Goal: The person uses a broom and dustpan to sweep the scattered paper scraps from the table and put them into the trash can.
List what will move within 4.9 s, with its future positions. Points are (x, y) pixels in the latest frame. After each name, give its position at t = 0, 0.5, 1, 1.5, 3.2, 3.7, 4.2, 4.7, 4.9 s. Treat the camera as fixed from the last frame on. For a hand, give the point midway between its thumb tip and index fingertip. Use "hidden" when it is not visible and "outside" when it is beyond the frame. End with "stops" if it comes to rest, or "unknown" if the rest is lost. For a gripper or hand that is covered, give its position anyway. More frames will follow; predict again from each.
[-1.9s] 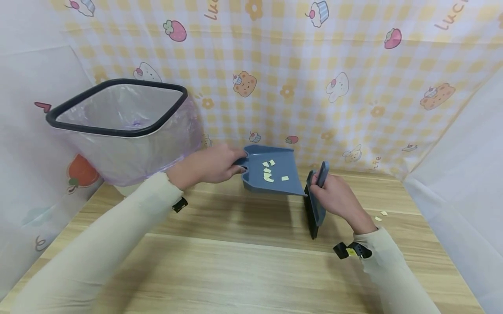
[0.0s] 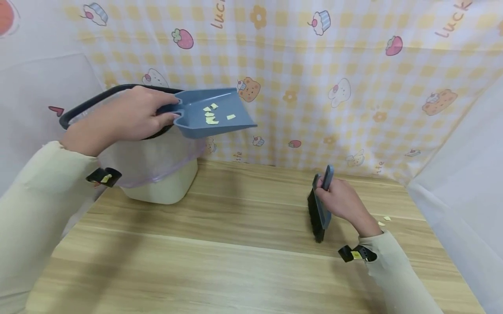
blue dustpan: (212, 113) (170, 106) (129, 102) (117, 102) hidden (138, 83) (169, 89) (209, 103) (223, 111)
pile of yellow paper scraps: (211, 115) (172, 107) (130, 104) (120, 107) hidden hidden hidden hidden hidden
left hand: (173, 109) (125, 105) (80, 103) (71, 105) unknown

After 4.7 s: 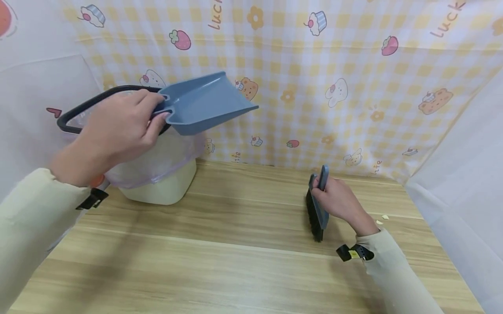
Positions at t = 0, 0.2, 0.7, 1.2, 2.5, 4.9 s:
blue dustpan: (207, 104) (220, 112) (254, 156) (268, 183) (274, 208) (273, 208)
blue hand broom: (317, 208) (318, 208) (317, 208) (316, 209) (313, 209) (392, 212)
left hand: (160, 108) (176, 116) (217, 152) (238, 178) (249, 202) (248, 200)
right hand: (316, 192) (316, 192) (315, 194) (312, 194) (308, 194) (391, 196)

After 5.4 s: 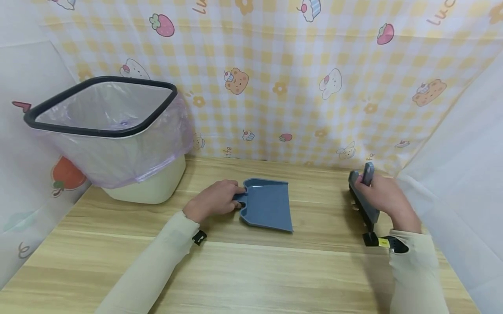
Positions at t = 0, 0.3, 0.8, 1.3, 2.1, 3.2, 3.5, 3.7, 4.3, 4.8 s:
blue hand broom: (365, 201) (351, 200) (344, 198) (349, 204) (349, 197) (351, 195) (354, 195) (359, 198) (356, 201) (355, 201)
yellow paper scrap: (350, 204) (336, 201) (322, 202) stops
yellow paper scrap: (354, 208) (340, 207) (324, 212) stops
tiny yellow paper scrap: (340, 222) (340, 222) (340, 222) (340, 222) (334, 211) stops
right hand: (359, 185) (343, 185) (338, 185) (346, 188) (347, 179) (346, 178) (351, 178) (355, 182) (348, 186) (347, 186)

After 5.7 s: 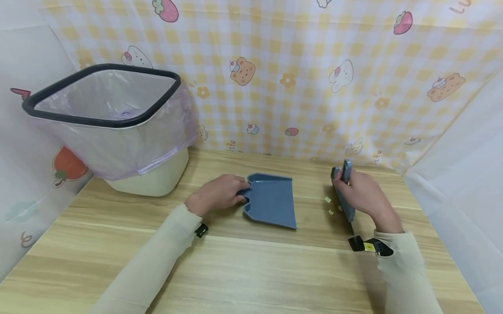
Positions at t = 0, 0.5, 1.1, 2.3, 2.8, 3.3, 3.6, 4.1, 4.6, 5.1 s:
blue hand broom: (344, 196) (330, 195) (315, 196) (294, 193) (316, 194) (301, 195) (301, 191) (314, 191) (314, 193) (301, 193)
yellow paper scrap: (328, 199) (320, 199) (303, 200) (275, 204) (275, 204) (275, 204) (276, 205) (276, 205) (272, 203) (272, 203)
yellow paper scrap: (331, 212) (325, 212) (309, 213) (278, 209) stops
tiny yellow paper scrap: (340, 208) (325, 208) (308, 209) hidden (295, 214) stops
right hand: (336, 181) (324, 180) (310, 180) (296, 177) (313, 176) (303, 180) (304, 174) (313, 174) (314, 177) (301, 178)

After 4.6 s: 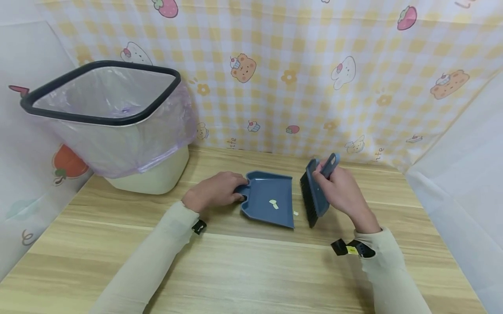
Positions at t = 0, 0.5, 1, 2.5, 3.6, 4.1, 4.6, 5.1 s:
blue dustpan: (268, 199) (267, 199) (268, 199) (268, 187) (253, 128) (211, 95) (156, 87) (110, 84)
blue hand broom: (315, 192) (302, 192) (304, 184) (313, 191) (312, 195) stops
yellow paper scrap: (273, 201) (273, 201) (274, 202) (273, 191) (263, 133) (222, 99) (170, 90) (125, 86)
yellow paper scrap: (276, 207) (276, 206) (277, 206) (277, 195) (268, 137) (228, 102) (176, 92) (130, 88)
left hand: (244, 193) (244, 194) (244, 194) (238, 186) (218, 121) (163, 88) (101, 83) (50, 81)
right hand: (315, 175) (302, 176) (309, 168) (313, 176) (312, 178) stops

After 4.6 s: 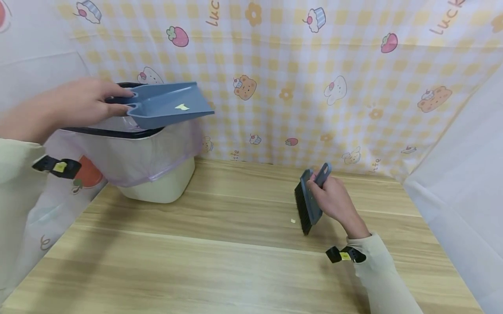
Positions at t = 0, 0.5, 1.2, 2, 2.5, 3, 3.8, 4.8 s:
blue dustpan: (168, 105) (129, 102) (117, 98) (117, 79) (125, 86) (108, 97) (152, 88) (252, 160)
yellow paper scrap: (181, 106) (141, 104) (130, 125) hidden hidden hidden hidden hidden
yellow paper scrap: (186, 108) (146, 105) (138, 125) hidden hidden hidden hidden hidden
left hand: (123, 102) (80, 101) (62, 97) (69, 79) (73, 87) (54, 95) (101, 89) (218, 154)

